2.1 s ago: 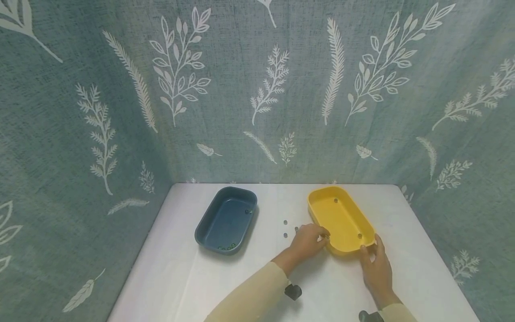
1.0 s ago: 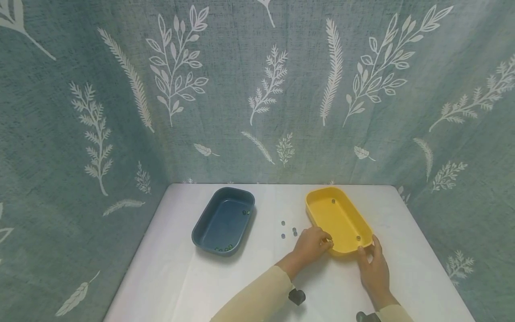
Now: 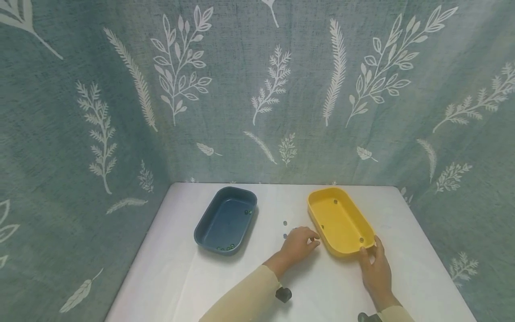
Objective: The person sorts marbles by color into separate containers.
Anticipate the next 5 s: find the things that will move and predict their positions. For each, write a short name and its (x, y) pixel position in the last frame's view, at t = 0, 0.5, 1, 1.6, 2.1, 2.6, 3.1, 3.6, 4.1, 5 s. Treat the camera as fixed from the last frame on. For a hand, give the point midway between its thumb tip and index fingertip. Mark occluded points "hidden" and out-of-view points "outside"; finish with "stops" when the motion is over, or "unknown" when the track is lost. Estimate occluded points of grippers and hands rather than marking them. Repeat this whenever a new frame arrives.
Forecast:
green glass marble: (285, 236) (285, 236) (285, 236) (283, 235) (284, 235) (285, 233) (289, 228) (296, 226) (303, 226) (317, 227)
left hand: (312, 240) (293, 237) (283, 234) (280, 233) (280, 234) (281, 232) (286, 227) (293, 225) (300, 226) (313, 228)

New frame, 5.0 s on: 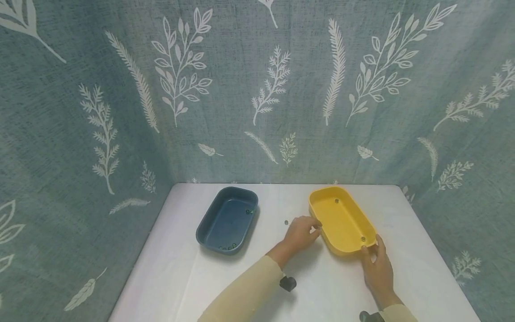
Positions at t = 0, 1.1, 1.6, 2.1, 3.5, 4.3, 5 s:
green glass marble: (318, 226) (326, 234) (328, 235) (329, 235) hidden hidden hidden
left hand: (314, 227) (323, 235) (325, 236) (325, 236) (297, 231) (283, 222) (281, 222)

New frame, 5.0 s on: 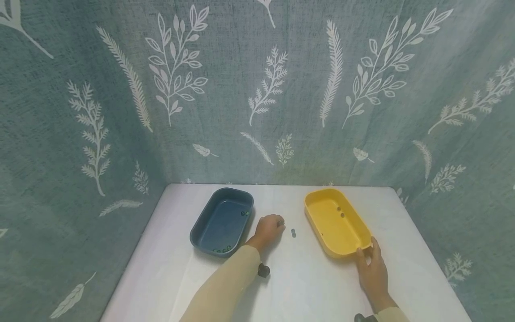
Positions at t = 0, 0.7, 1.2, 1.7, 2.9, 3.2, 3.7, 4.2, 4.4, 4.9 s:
green glass marble: (280, 224) (280, 224) (281, 223) (288, 222) (311, 232) (318, 233) (330, 240) (336, 246) (339, 247) (348, 219)
left hand: (277, 223) (277, 223) (278, 223) (284, 222) (306, 229) (311, 231) (320, 239) (327, 244) stops

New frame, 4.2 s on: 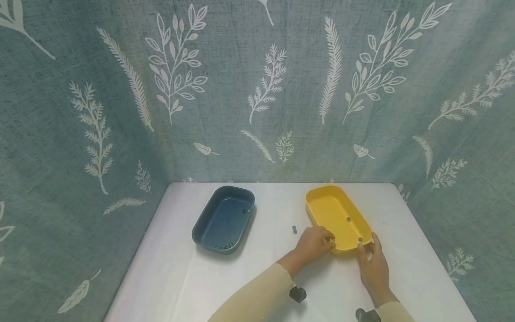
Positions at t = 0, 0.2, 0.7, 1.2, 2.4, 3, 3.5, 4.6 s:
green glass marble: (331, 239) (332, 240) (336, 202) stops
left hand: (327, 241) (328, 242) (328, 243) (320, 237) (290, 226) (286, 223) stops

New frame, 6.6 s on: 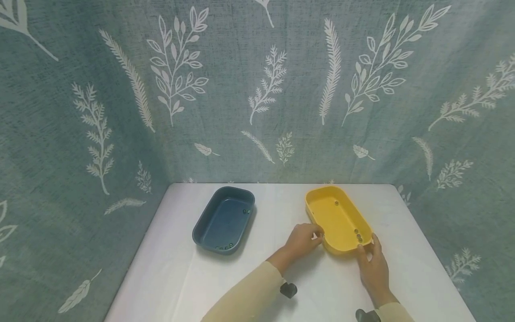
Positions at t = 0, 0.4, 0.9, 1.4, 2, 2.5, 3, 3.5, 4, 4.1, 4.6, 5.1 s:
green glass marble: (319, 233) (326, 236) (318, 211) stops
left hand: (316, 235) (323, 239) (325, 241) (315, 236) (298, 233) (298, 234) (298, 235) (297, 236) (294, 235) (294, 235) (300, 233) (305, 233)

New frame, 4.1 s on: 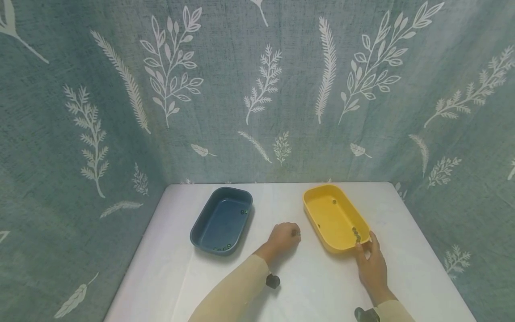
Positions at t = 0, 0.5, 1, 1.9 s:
green glass marble: (295, 233) (301, 230) (305, 231) (320, 233)
left hand: (292, 234) (298, 232) (303, 232) (316, 235)

